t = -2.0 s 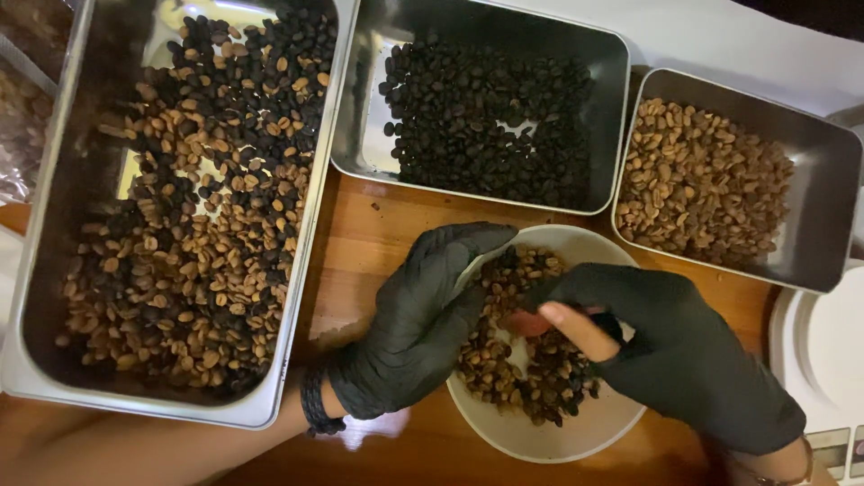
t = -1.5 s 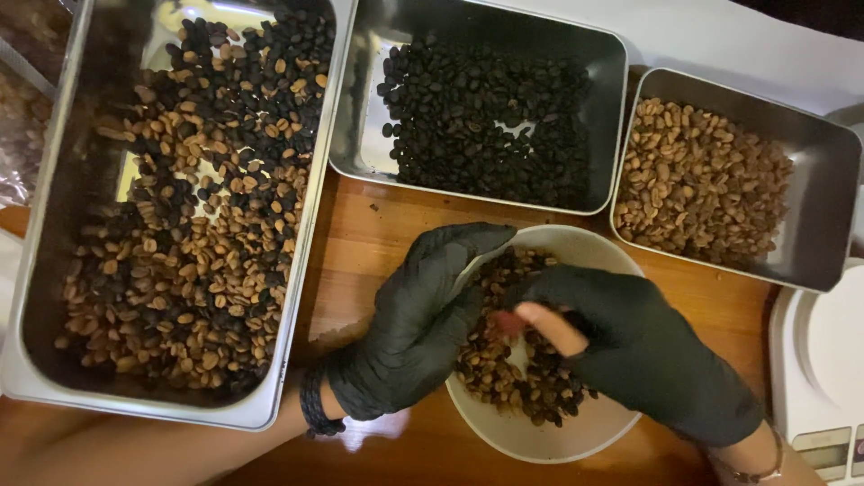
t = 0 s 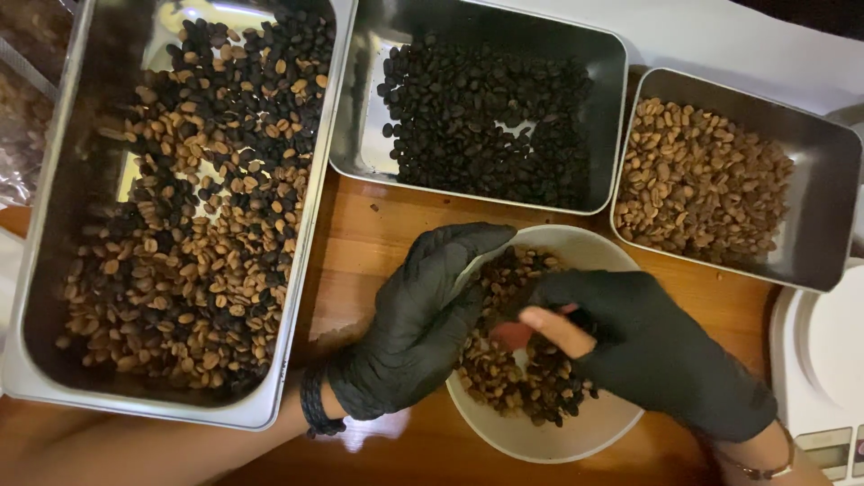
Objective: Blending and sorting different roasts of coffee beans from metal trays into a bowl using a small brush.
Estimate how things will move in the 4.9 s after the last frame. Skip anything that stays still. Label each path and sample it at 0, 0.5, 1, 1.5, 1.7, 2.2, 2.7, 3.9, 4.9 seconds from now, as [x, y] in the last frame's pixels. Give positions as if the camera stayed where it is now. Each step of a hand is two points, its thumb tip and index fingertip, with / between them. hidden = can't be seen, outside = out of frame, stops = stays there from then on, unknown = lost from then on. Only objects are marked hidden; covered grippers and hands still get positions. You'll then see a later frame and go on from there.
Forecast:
small pink spoon: [520, 332] [526, 359] [795, 180] [505, 321] [499, 325] [526, 322] [532, 312] [574, 352] [556, 287]
white plastic bowl of mixed beans: [547, 343] [547, 344] [550, 352] [559, 352] [568, 354] [578, 356] [572, 361] [562, 353] [569, 350]
left hand: [470, 288]/[495, 237] [469, 287]/[499, 235] [471, 293]/[497, 240] [472, 281]/[503, 233] [472, 280]/[510, 230] [506, 280]/[523, 239] [497, 278]/[521, 245] [495, 292]/[515, 247] [474, 330]/[504, 242]
right hand: [524, 315]/[531, 334] [524, 325]/[532, 358] outside/[808, 198] [520, 305]/[523, 324] [511, 308]/[517, 329] [537, 293]/[521, 322] [548, 274]/[560, 311] [589, 327]/[590, 351] [579, 274]/[571, 288]

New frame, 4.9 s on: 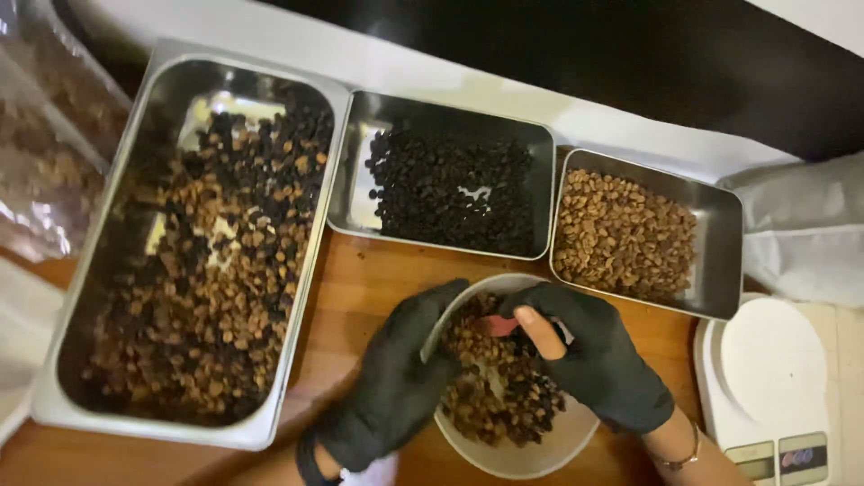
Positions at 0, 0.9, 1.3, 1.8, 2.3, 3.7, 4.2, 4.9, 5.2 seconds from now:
small pink spoon: [506, 325] [494, 373] [519, 350] [610, 252] [466, 387] hidden [483, 399] [486, 373] [485, 372]
white plastic bowl of mixed beans: [516, 375] [502, 390] [505, 392] [500, 397] [496, 395] [500, 397] stops
left hand: [441, 363]/[461, 290] [434, 373]/[455, 300] [426, 382]/[454, 299] [426, 374]/[448, 304] [419, 376]/[448, 303] [423, 378]/[449, 306] [415, 379]/[451, 306] [427, 379]/[452, 308] [423, 379]/[451, 305]
right hand: [522, 313]/[519, 326] [493, 343]/[531, 373] [536, 309]/[540, 344] [646, 247]/[630, 253] [478, 370]/[480, 383] [477, 378]/[465, 374] [479, 372]/[502, 397] [488, 345]/[493, 378] [489, 344]/[494, 376]

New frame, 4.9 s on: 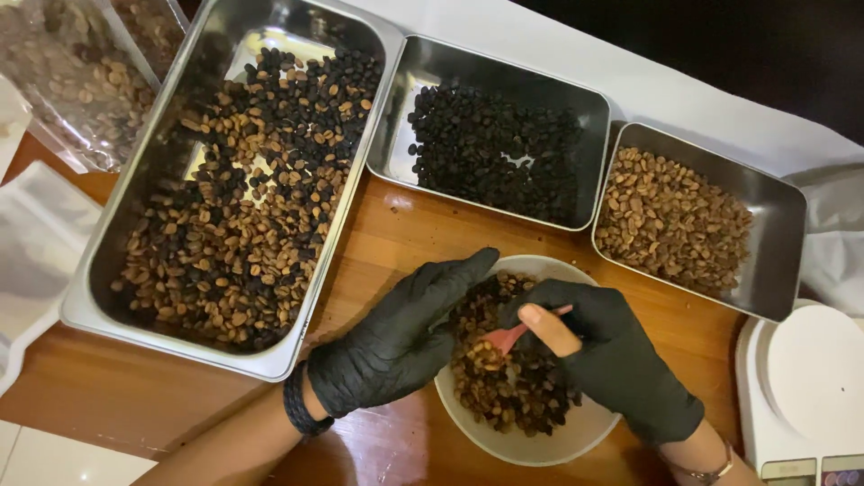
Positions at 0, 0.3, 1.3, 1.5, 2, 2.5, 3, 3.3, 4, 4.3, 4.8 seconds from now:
small pink spoon: [512, 335] [511, 334] [664, 251] [515, 334] [502, 369] [512, 323] [497, 372] [516, 382] [768, 221] [576, 327] [505, 380]
right hand: [518, 305]/[518, 342] [519, 305]/[519, 340] [711, 236]/[691, 235] [539, 315]/[523, 327] [513, 347]/[521, 362] [538, 310]/[519, 322] [509, 356]/[510, 369] [525, 353]/[523, 373] [835, 206]/[815, 223] [620, 313]/[602, 316] [514, 361]/[536, 378]

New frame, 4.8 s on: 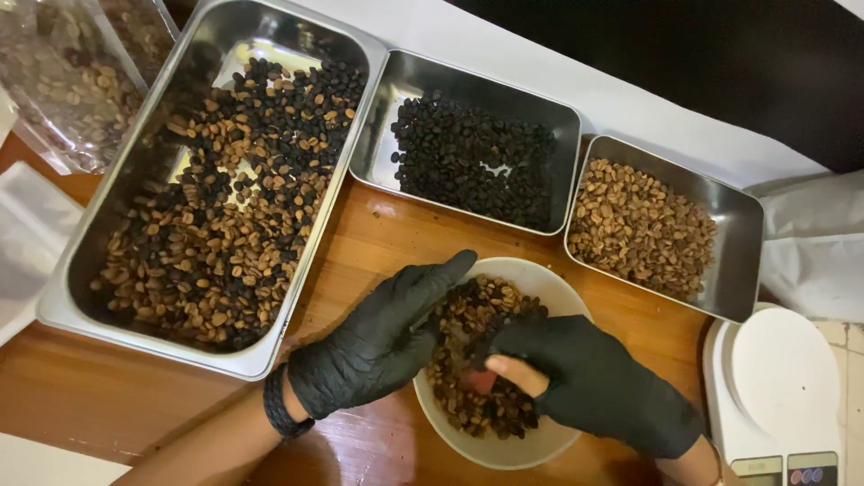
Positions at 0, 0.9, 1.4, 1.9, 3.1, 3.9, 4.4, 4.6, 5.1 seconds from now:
small pink spoon: [483, 379] [671, 235] [511, 358] [487, 396] [508, 322] [509, 342] [500, 355] [496, 361] [484, 376]
white plastic bowl of mixed beans: [504, 363] [507, 366] [504, 365] [506, 364] [479, 368] [479, 368] [479, 368] [479, 368] [502, 352]
left hand: [426, 335]/[467, 256] [425, 327]/[464, 260] [428, 332]/[465, 258] [425, 331]/[468, 260] [516, 348]/[538, 336] [522, 273]/[536, 268] [568, 308]/[576, 304] [559, 278]/[558, 280] [469, 279]/[497, 257]
right hand: [492, 361]/[513, 377] [717, 215]/[699, 225] [527, 348]/[518, 356] [490, 372]/[509, 401] [519, 311]/[513, 307] [531, 331]/[526, 333] [534, 329]/[530, 329] [526, 339]/[539, 351] [492, 352]/[505, 370]

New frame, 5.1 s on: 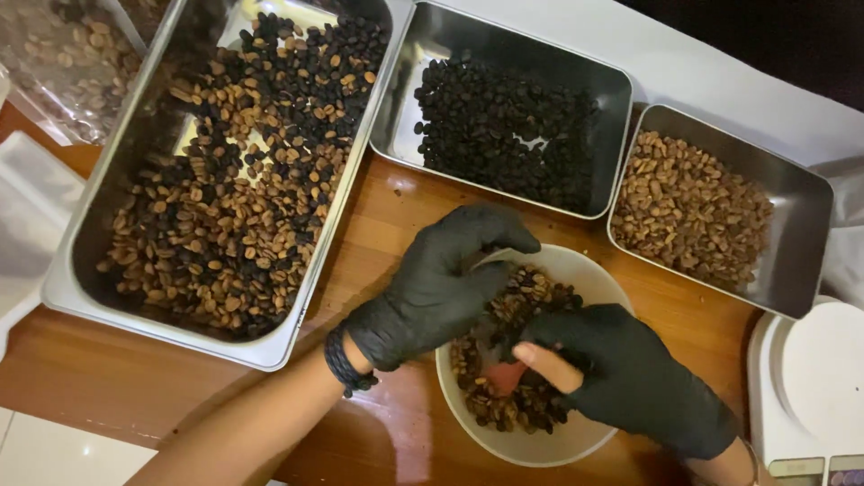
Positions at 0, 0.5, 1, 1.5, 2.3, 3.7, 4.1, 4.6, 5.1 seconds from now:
small pink spoon: [510, 373] [550, 355] [573, 342] [689, 239] [519, 380] [575, 337] [524, 395] [542, 382] [561, 366]
right hand: [520, 349]/[533, 367] [568, 324]/[559, 347] [600, 296]/[578, 322] [747, 218]/[735, 221] [526, 350]/[549, 371] [611, 332]/[602, 347] [535, 382]/[533, 389] [559, 359]/[554, 374] [566, 342]/[577, 369]

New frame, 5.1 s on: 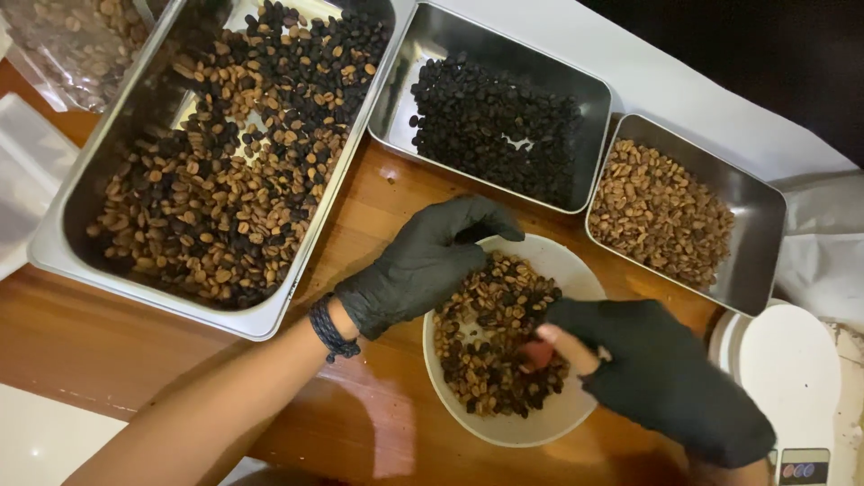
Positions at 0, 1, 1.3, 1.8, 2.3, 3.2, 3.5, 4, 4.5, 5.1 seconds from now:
small pink spoon: [540, 352] [545, 345] [523, 362] [533, 361] [519, 374] [536, 355] [529, 322] [506, 350] [514, 338] [519, 326]
right hand: [545, 330]/[555, 356] [554, 322]/[571, 352] [523, 339]/[548, 358] [537, 329]/[562, 360] [517, 342]/[546, 372] [539, 311]/[557, 347] [544, 296]/[556, 328] [515, 323]/[532, 347] [525, 307]/[529, 335] [537, 300]/[537, 318]

